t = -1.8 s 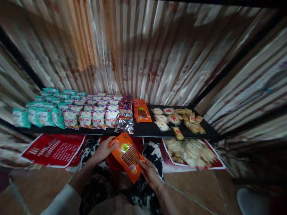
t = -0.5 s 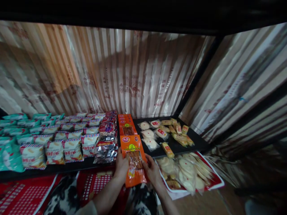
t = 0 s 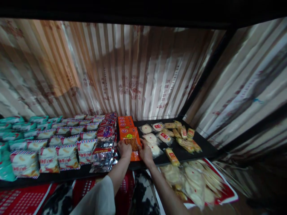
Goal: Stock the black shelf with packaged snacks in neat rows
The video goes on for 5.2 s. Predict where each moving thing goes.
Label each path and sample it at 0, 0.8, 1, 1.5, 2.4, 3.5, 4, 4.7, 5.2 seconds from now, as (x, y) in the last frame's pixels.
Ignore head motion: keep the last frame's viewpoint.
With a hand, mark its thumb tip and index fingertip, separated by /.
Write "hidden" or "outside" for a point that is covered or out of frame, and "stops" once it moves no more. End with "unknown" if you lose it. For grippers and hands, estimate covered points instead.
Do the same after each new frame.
orange snack stick packet: (131, 143) (131, 138) (130, 138) (127, 132) (126, 134) (129, 139) stops
right hand: (139, 145)/(139, 139) (138, 138)/(136, 136) (138, 139)/(137, 136) (128, 133)/(127, 130) (125, 132)/(127, 126) (101, 206)/(99, 201) (99, 214)/outside outside outside

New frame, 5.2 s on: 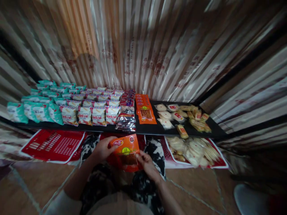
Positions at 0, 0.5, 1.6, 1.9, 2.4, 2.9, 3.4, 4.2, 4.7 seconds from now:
orange snack stick packet: (127, 153) (143, 145) (149, 118) (149, 117) stops
left hand: (117, 145)/(118, 139) (133, 146)/(131, 144) (143, 120)/(144, 117) (144, 119)/(144, 115) (144, 121)/(143, 117) (149, 126)/(147, 119) (149, 128)/(151, 122) (118, 157)/(122, 157) (119, 158)/(118, 159)
right hand: (136, 154)/(132, 155) (152, 146)/(149, 142) (157, 116)/(156, 113) (156, 115)/(155, 113) (154, 117)/(153, 113) (152, 118)/(151, 113) (153, 118)/(151, 114) (121, 154)/(118, 153) (119, 157)/(119, 162)

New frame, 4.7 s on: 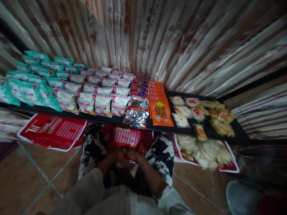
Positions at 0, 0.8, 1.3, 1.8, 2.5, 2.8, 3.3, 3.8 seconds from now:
orange snack stick packet: hidden (127, 159) (134, 153) (149, 154) (165, 129) (165, 121) (164, 120) (164, 118)
left hand: (123, 151)/(122, 151) (119, 156)/(122, 156) (124, 146)/(124, 133) (132, 144)/(126, 132) (158, 128)/(154, 120) (160, 121)/(154, 112) (158, 120)/(156, 112) (160, 119)/(157, 112)
right hand: (123, 150)/(122, 154) (133, 160)/(129, 161) (142, 156)/(140, 159) (163, 160)/(156, 154) (179, 129)/(173, 128) (177, 121)/(175, 118) (175, 120)/(173, 117) (175, 118)/(173, 116)

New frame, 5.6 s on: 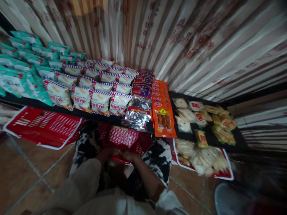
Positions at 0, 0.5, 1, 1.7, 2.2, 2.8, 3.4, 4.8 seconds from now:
orange snack stick packet: hidden (122, 167) (121, 171) (139, 166) (162, 162) (172, 134) (168, 129) (162, 127)
right hand: (118, 150)/(117, 153) (120, 153)/(117, 157) (124, 176)/(119, 166) (151, 171)/(142, 161) (177, 166)/(167, 155) (184, 136)/(181, 130) (179, 129)/(177, 125) (160, 121)/(163, 112)

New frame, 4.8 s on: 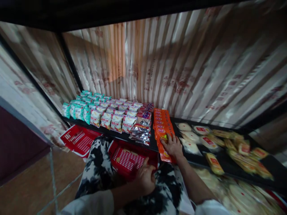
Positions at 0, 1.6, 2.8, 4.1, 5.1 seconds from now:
left hand: (151, 178)/(155, 169) (144, 187)/(147, 185) (163, 135)/(159, 130) (160, 132)/(158, 127) (159, 131)/(157, 125)
right hand: (162, 141)/(165, 134) (162, 140)/(168, 134) (167, 142)/(170, 135) (167, 137)/(170, 132) (173, 127)/(172, 126)

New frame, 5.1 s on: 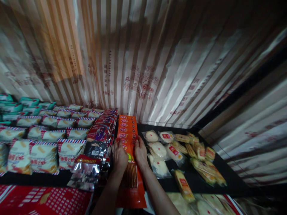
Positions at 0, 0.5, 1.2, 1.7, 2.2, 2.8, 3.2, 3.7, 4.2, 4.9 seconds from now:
left hand: (121, 149)/(120, 140) (124, 150)/(123, 140) (136, 159)/(130, 142) (138, 159)/(130, 144) (134, 160)/(130, 144) (138, 158)/(131, 143) (137, 157)/(130, 143) (131, 158)/(126, 142) (133, 157)/(127, 142) (134, 158)/(127, 143)
right hand: (137, 140)/(138, 136) (136, 135)/(136, 132) (124, 130)/(130, 123) (122, 128)/(126, 121) (118, 126)/(119, 121) (120, 129)/(125, 122) (121, 132)/(125, 124) (119, 131)/(123, 124) (118, 130)/(123, 123) (118, 130)/(117, 126)

